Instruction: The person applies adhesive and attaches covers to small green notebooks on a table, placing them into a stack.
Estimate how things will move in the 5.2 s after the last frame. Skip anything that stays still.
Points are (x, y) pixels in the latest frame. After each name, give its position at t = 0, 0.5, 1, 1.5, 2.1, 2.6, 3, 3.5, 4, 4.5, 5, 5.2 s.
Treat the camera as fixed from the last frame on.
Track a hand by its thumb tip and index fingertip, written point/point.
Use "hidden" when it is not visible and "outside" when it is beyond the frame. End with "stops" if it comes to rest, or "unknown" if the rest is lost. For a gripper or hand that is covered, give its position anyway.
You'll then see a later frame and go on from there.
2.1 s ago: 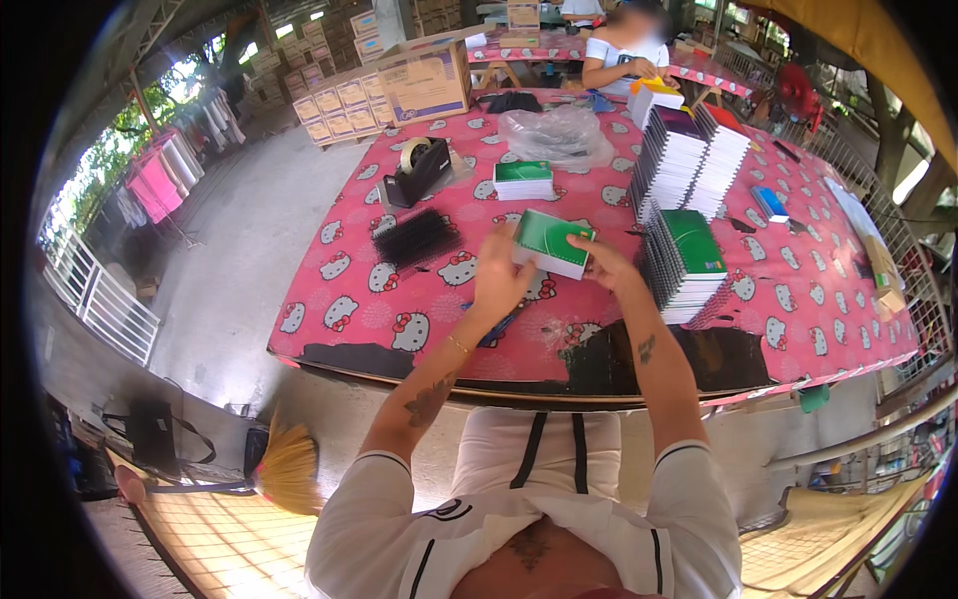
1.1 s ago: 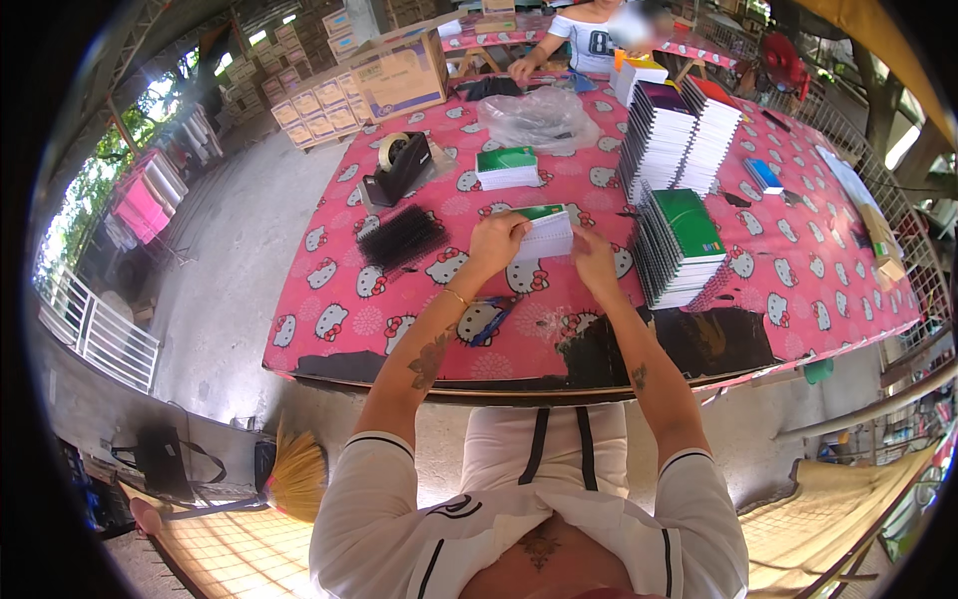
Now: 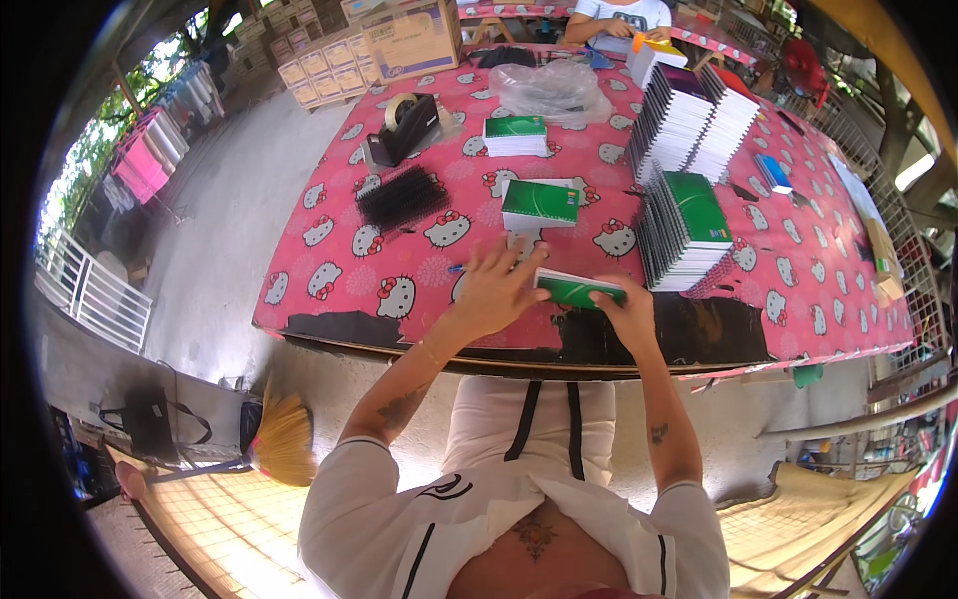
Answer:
small green notebook: (579, 291) (544, 292) (550, 296) (550, 301) (552, 301) (551, 304) (557, 312) (560, 320) (567, 309) (561, 302) (566, 311) (551, 316)
black spiral coil: hidden hidden hidden (491, 277) (490, 275) (511, 279) (535, 284) (552, 297) (564, 287) (556, 283) (568, 305) (547, 299)
left hand: (538, 282)/(541, 245) (414, 210)/(410, 199) (509, 299)/(528, 260) (498, 285)/(497, 265) (495, 271)/(486, 279) (517, 295)/(522, 267) (544, 289)/(522, 233) (561, 316)/(542, 257) (556, 359)/(550, 299) (564, 361)/(555, 300) (557, 323)/(562, 283) (569, 359)/(564, 302)
right hand: (593, 301)/(598, 280) (558, 297)/(567, 271) (560, 305)/(558, 289) (561, 306)/(559, 290) (562, 307)/(559, 293) (566, 309)/(564, 299) (563, 306)/(561, 292) (557, 317)/(555, 302) (571, 312)/(569, 299) (563, 313)/(559, 296) (559, 319)/(557, 304) (557, 324)/(555, 309)

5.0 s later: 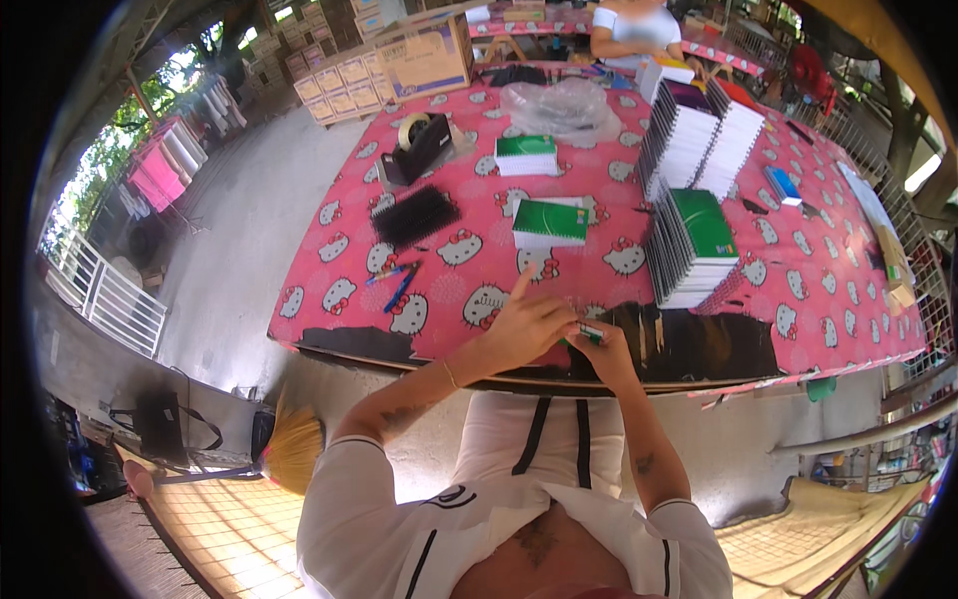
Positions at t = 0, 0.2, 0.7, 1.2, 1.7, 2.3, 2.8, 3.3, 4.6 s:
small green notebook: (576, 329) (561, 334) (571, 333) (572, 332) (572, 338) (577, 348) (700, 235) (705, 218) (704, 218)
small green notebook: (551, 219) (551, 219) (551, 219) (551, 219) (551, 219) (551, 219) (551, 219) (551, 219) (566, 261)
black spiral coil: (578, 323) (558, 317) (572, 327) (575, 325) (576, 328) (581, 333) (676, 237) (682, 217) (682, 219)
left hand: (567, 341)/(572, 301) (578, 376)/(573, 321) (569, 332)/(576, 315) (574, 338)/(576, 308) (572, 336)/(574, 323) (573, 337)/(576, 321) (688, 213)/(702, 193) (699, 196)/(692, 185) (555, 257)/(562, 247)
right hand: (569, 337)/(568, 322) (568, 342)/(566, 327) (561, 336)/(563, 318) (562, 335)/(565, 317) (597, 335)/(595, 327) (581, 331)/(598, 328) (715, 251)/(727, 210) (724, 224)/(724, 207) (590, 284)/(620, 238)

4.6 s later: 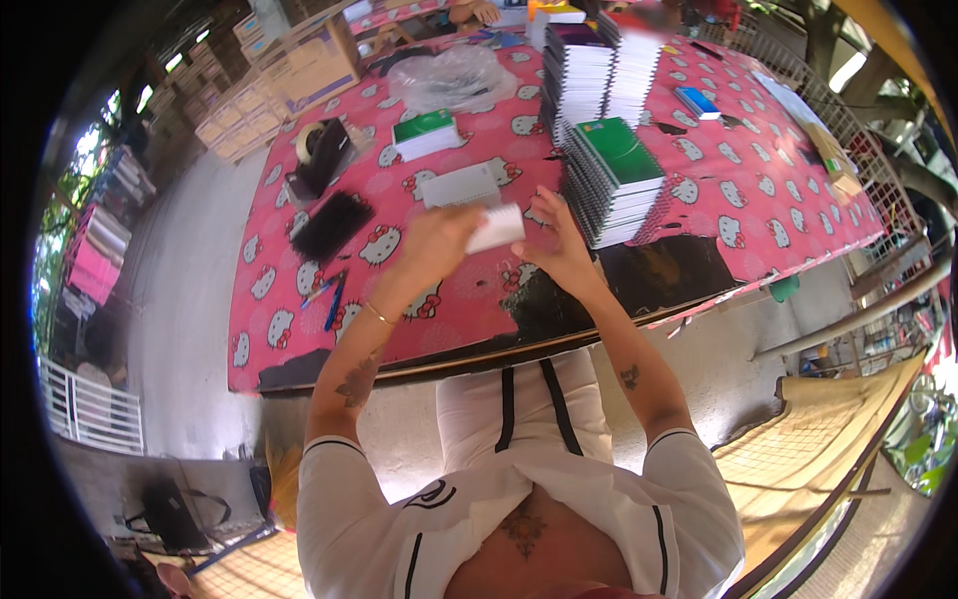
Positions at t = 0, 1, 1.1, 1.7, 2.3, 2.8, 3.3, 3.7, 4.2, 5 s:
small green notebook: (488, 228) (510, 257) (509, 255) (501, 256) (509, 255) (507, 260) (508, 267) (494, 272) stops
left hand: (475, 226)/(480, 214) (503, 283)/(471, 254) (506, 295)/(494, 276) (452, 237)/(448, 222) (498, 267)/(444, 233) (475, 278)/(469, 252) (453, 210)/(447, 186) (467, 283)/(449, 244) (361, 229)/(357, 226) (445, 273)/(444, 259)
right hand: (518, 244)/(537, 191) (524, 258)/(530, 252) (523, 258)/(530, 252) (514, 263)/(524, 253) (521, 260)/(532, 253) (517, 262)/(527, 256) (525, 271)/(528, 261) (508, 275)/(507, 265) stops

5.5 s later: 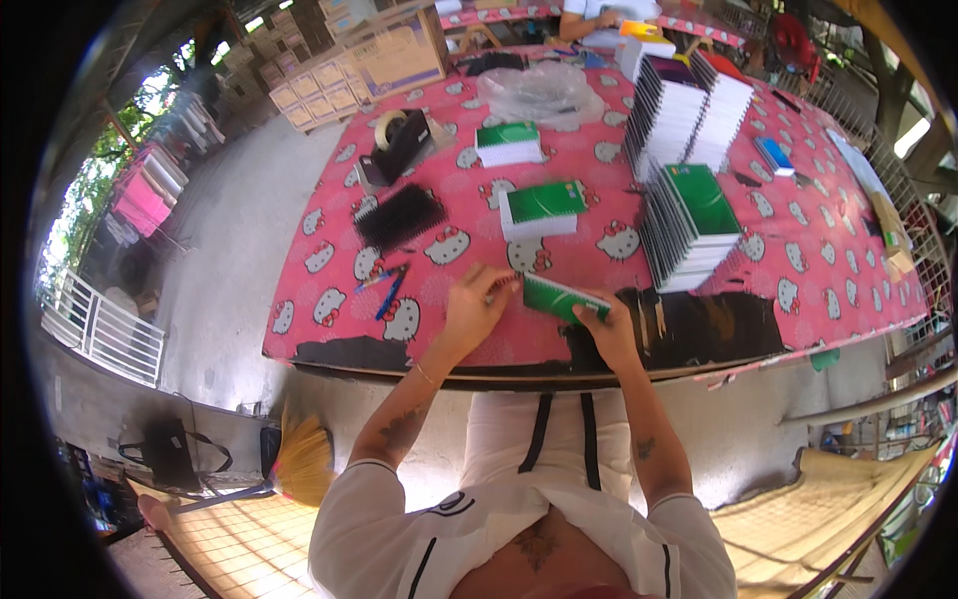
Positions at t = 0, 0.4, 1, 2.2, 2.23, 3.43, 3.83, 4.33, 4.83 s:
small green notebook: (564, 301) (574, 325) (578, 327) (569, 324) (569, 320) (539, 321) (559, 330) (568, 336) (705, 169)
black spiral coil: (501, 285) (525, 305) (561, 299) (558, 297) (561, 296) (540, 309) (561, 318) (570, 322) (681, 174)
left hand: (516, 288)/(514, 274) (534, 314)/(535, 297) (563, 316)/(543, 261) (558, 325)/(547, 273) (563, 338)/(547, 283) (576, 370)/(569, 312) (569, 325)/(570, 308) (566, 333)/(564, 318) (679, 187)/(694, 176)
right hand: (577, 309)/(574, 295) (586, 326)/(583, 313) (585, 323)/(584, 309) (574, 325)/(572, 310) (574, 323)/(572, 308) (561, 332)/(557, 305) (572, 335)/(572, 313) (587, 331)/(597, 325) (716, 256)/(747, 222)

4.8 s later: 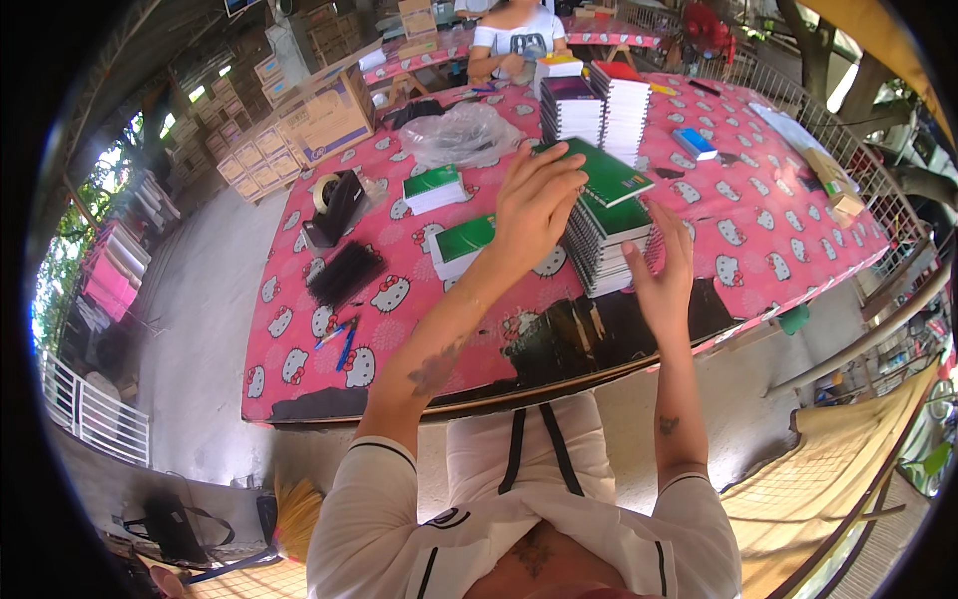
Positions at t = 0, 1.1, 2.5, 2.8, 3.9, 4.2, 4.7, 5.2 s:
small green notebook: (602, 172) (613, 200) stops
small green notebook: (465, 237) (469, 237) (457, 232) (479, 228) (502, 322) (518, 330) (514, 331) (504, 336)
black spiral coil: (579, 183) (590, 207) stops
left hand: (575, 195)/(585, 181) (471, 261)/(471, 245) (467, 244)/(462, 234) (465, 235)/(464, 222) (497, 333)/(488, 298) (400, 287)/(386, 268) (425, 298)/(420, 284) (422, 310)/(413, 291)
right hand: (629, 249)/(652, 211) (555, 333)/(550, 314) (494, 241)/(489, 211) (498, 241)/(524, 193) (513, 326)/(518, 301) (529, 331)/(534, 319) (530, 335)/(528, 322) (519, 342)/(517, 329)

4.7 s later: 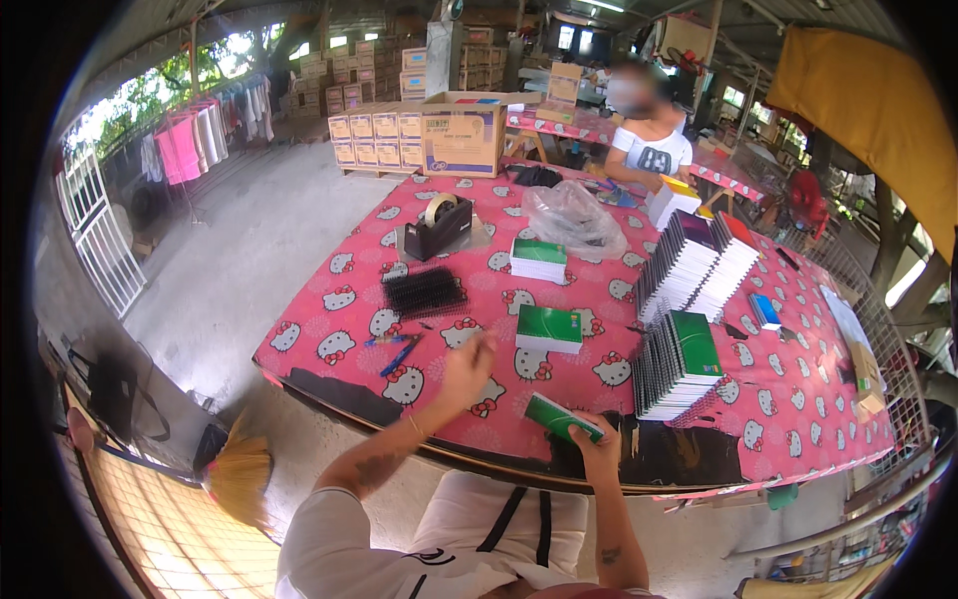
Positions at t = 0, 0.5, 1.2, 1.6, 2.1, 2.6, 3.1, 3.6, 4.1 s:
small green notebook: (563, 419) (552, 420) (552, 423) (553, 422) (551, 423) (550, 426) (548, 430) stops
black spiral coil: (479, 352) (472, 360) (501, 403) (496, 404) (513, 394) (520, 399) (526, 400) (517, 403) (516, 404)
left hand: (490, 354)/(489, 339) (485, 364)/(483, 342) (509, 406)/(513, 393) (507, 401)/(509, 389) (513, 402)/(519, 388) (523, 408)/(526, 396) (529, 404)/(524, 392) (518, 407)/(518, 399) (515, 416)/(521, 394)
right hand: (570, 427)/(572, 415) (557, 430)/(559, 417) (559, 433)/(561, 419) (559, 430)/(561, 417) (557, 432)/(558, 420) (556, 434)/(557, 420) stops

